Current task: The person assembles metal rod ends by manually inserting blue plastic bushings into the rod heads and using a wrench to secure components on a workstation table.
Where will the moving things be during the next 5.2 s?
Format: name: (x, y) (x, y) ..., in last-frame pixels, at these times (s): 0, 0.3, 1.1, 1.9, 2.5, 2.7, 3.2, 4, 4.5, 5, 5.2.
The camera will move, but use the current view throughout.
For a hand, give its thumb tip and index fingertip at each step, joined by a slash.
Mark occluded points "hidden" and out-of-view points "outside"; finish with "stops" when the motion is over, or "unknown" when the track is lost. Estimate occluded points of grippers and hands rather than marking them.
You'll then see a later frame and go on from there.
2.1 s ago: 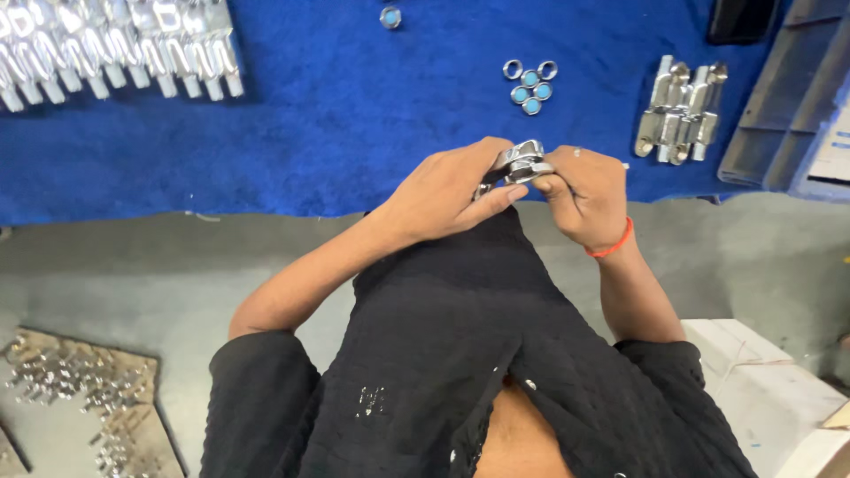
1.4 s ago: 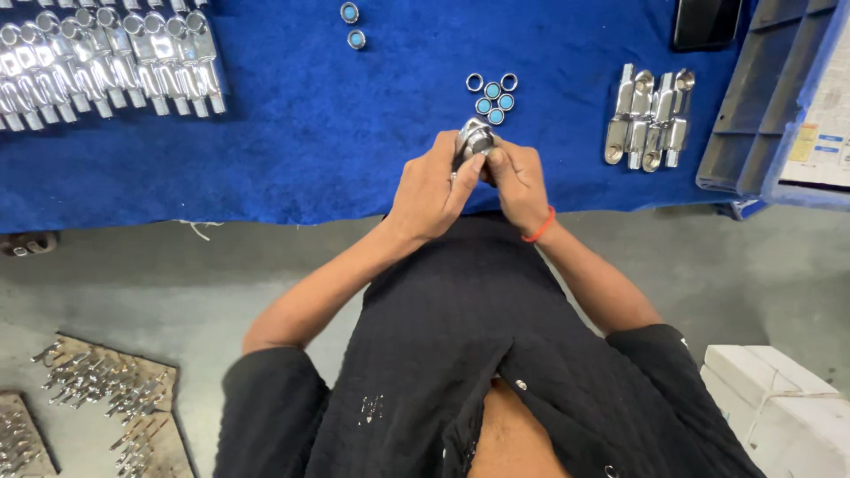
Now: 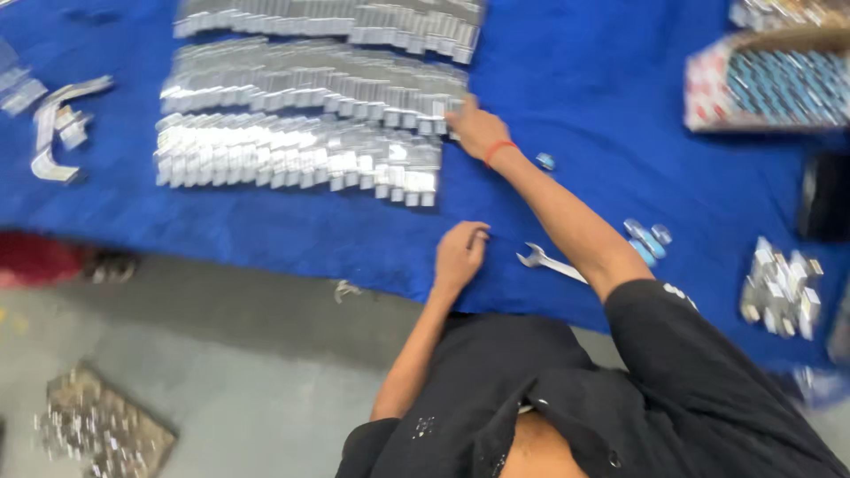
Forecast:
chrome rod end: (757, 279) (757, 279) (687, 270) (485, 278) (548, 257) (557, 266) (581, 275) (587, 285) (585, 280) (580, 285) (586, 280)
blue bushing with chrome ring: (626, 159) (626, 159) (626, 159) (528, 157) (585, 248) (597, 239) (614, 247) (642, 252) (620, 248) (615, 248) (621, 245)
left hand: (478, 234)/(483, 229) (475, 228)/(482, 224) (592, 256)/(594, 263) (495, 260)/(494, 265) (561, 248)/(567, 248) (550, 244)/(572, 255) (573, 272)/(583, 246) (581, 276)/(587, 255) (579, 275)/(584, 251) (576, 274)/(587, 257) (580, 278)/(583, 251)
right hand: (446, 113)/(468, 97) (588, 180)/(594, 161) (644, 279)/(651, 262) (530, 160)/(518, 146) (568, 265)/(578, 246) (575, 261)/(588, 243) (586, 270)/(596, 256) (587, 275)/(600, 262) (589, 270)/(598, 256) stops

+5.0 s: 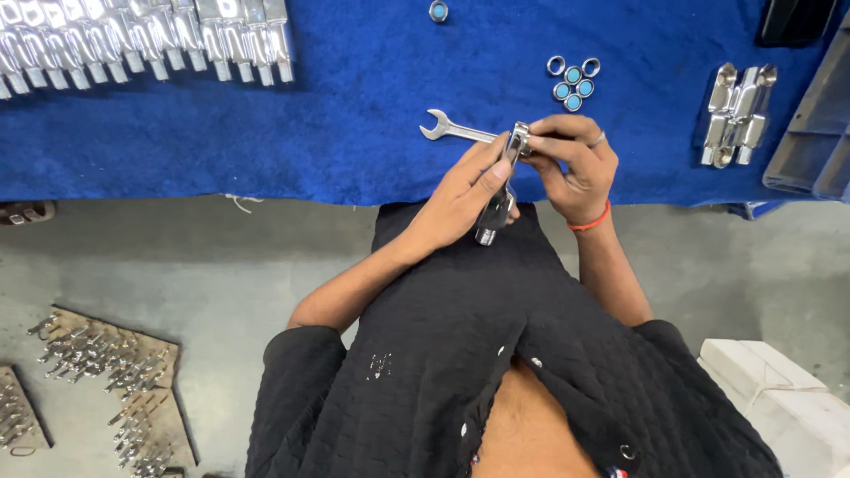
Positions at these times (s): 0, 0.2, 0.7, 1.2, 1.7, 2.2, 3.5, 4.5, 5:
double open-ended wrench: (475, 135) (475, 135) (475, 135) (475, 135) (504, 129) (528, 123) (549, 143) (592, 161) (614, 134)
chrome rod end: (502, 183) (507, 176) (489, 137) (494, 158) (456, 132) (424, 131) (471, 168) (494, 168) (503, 170)
blue bushing with chrome ring: (526, 139) (529, 136) (513, 123) (497, 111) (466, 115) (437, 119) (488, 160) (509, 169) (520, 174)
left hand: (502, 164)/(518, 132) (507, 168)/(511, 127) (485, 153)/(501, 108) (490, 146)/(485, 104) (448, 125)/(453, 94) (432, 147)/(437, 115) (490, 186)/(487, 143) (510, 197)/(495, 149) (516, 201)/(492, 166)
right hand: (520, 149)/(531, 139) (523, 147)/(531, 129) (509, 108)/(501, 145) (500, 94)/(503, 105) (488, 97)/(487, 104) (525, 117)/(519, 111) (509, 162)/(515, 151) (547, 173)/(560, 165) (554, 176)/(567, 162)

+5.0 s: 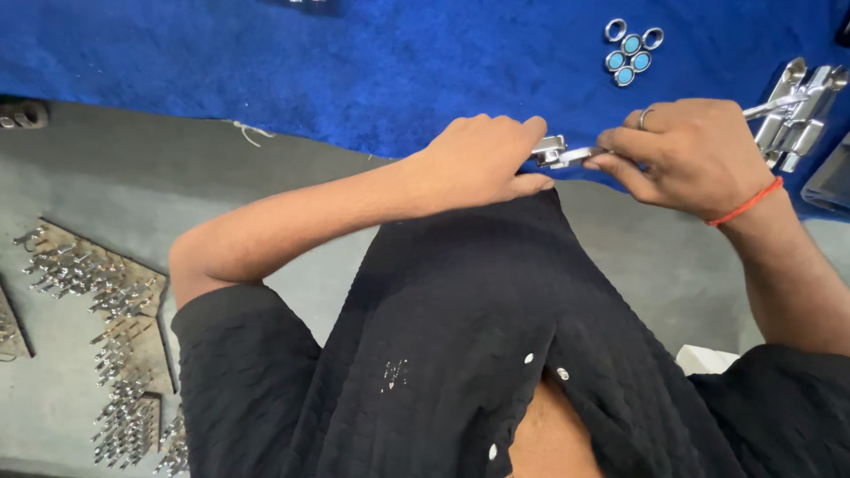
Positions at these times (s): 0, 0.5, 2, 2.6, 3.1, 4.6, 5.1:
double open-ended wrench: (677, 130) (663, 120) (681, 107) (616, 126) (726, 95) (541, 72) (738, 75)
chrome rod end: (537, 151) (547, 149) (547, 140) (509, 120) (552, 130) (518, 45) (578, 87)
blue bushing with chrome ring: (555, 158) (564, 153) (562, 144) (524, 108) (560, 134) hidden (586, 94)
left hand: (545, 187)/(524, 144) (550, 171)/(533, 138) (553, 163)/(535, 131) (530, 148)/(516, 98) (548, 166)/(534, 122) (543, 52)/(527, 22) (577, 120)/(562, 79)
right hand: (591, 166)/(609, 153) (595, 154)/(606, 143) (591, 149)/(620, 140) (563, 132)/(568, 126) (602, 138)/(642, 129) (548, 64)/(527, 83) (624, 103)/(668, 99)

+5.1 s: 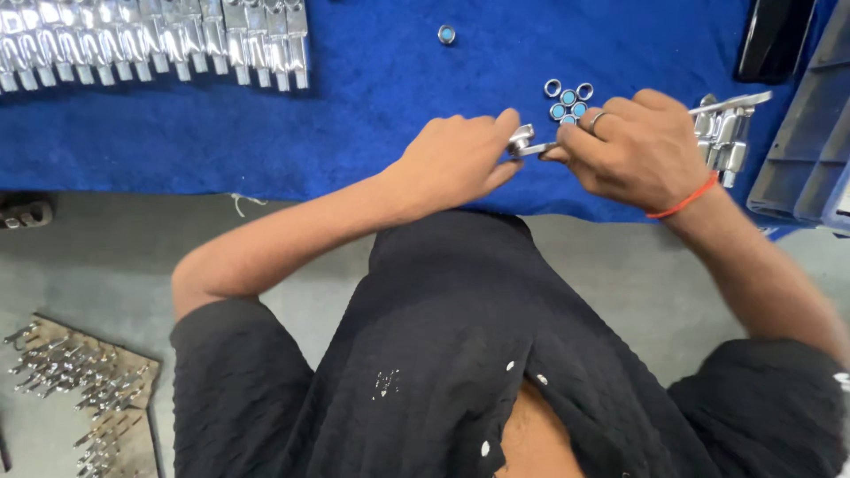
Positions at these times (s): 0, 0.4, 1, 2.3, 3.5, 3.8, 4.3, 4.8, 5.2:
double open-ended wrench: (640, 125) (653, 114) (485, 135) (512, 193) stops
chrome rod end: (514, 141) (521, 145) (404, 142) hidden hidden hidden hidden hidden hidden
chrome rod end: (701, 130) (701, 130) (701, 130) (770, 174) (710, 165) (664, 220) (549, 302) (447, 352) (425, 325)
blue bushing with chrome ring: hidden hidden hidden hidden hidden hidden (544, 110) (495, 179) (466, 173)
left hand: (517, 166)/(500, 135) (516, 162)/(503, 139) (429, 157)/(423, 140) (417, 167)/(430, 171) (564, 181)/(557, 174) (570, 138)/(559, 133) (541, 153)/(523, 159) (487, 185)/(479, 179) (459, 178)/(456, 152)
right hand: (550, 150)/(583, 145) (546, 145)/(589, 142) (485, 123)/(476, 128) (643, 148)/(665, 137) outside outside (557, 111)/(548, 91) (495, 189)/(485, 168) (476, 184)/(469, 168)

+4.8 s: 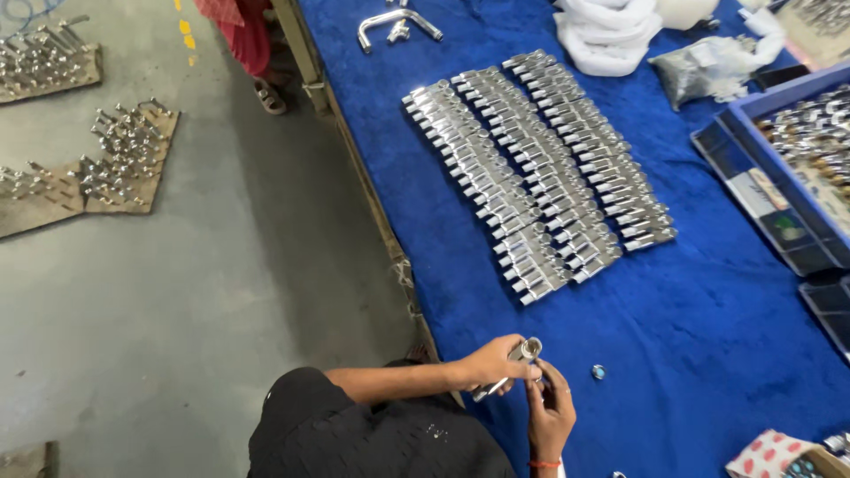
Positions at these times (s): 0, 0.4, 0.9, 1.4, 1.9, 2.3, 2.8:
chrome rod end: (509, 369) (502, 360) (508, 386) (517, 364) (517, 371) (515, 370) (525, 326)
blue bushing with chrome ring: (538, 376) (535, 348) (540, 375) (545, 355) (552, 364) (550, 377) (542, 334)
left hand: (538, 369)/(532, 362) (526, 345)/(537, 335) (529, 372)/(537, 378) (533, 356)/(543, 334) (543, 365)/(554, 364) (538, 371)/(551, 353) (529, 335)/(543, 322)
right hand: (530, 380)/(542, 363) (530, 360)/(541, 348) (533, 384)/(543, 379) (542, 362)/(550, 349) (548, 376)/(558, 366) (546, 381)/(556, 370) (539, 340)/(552, 332)

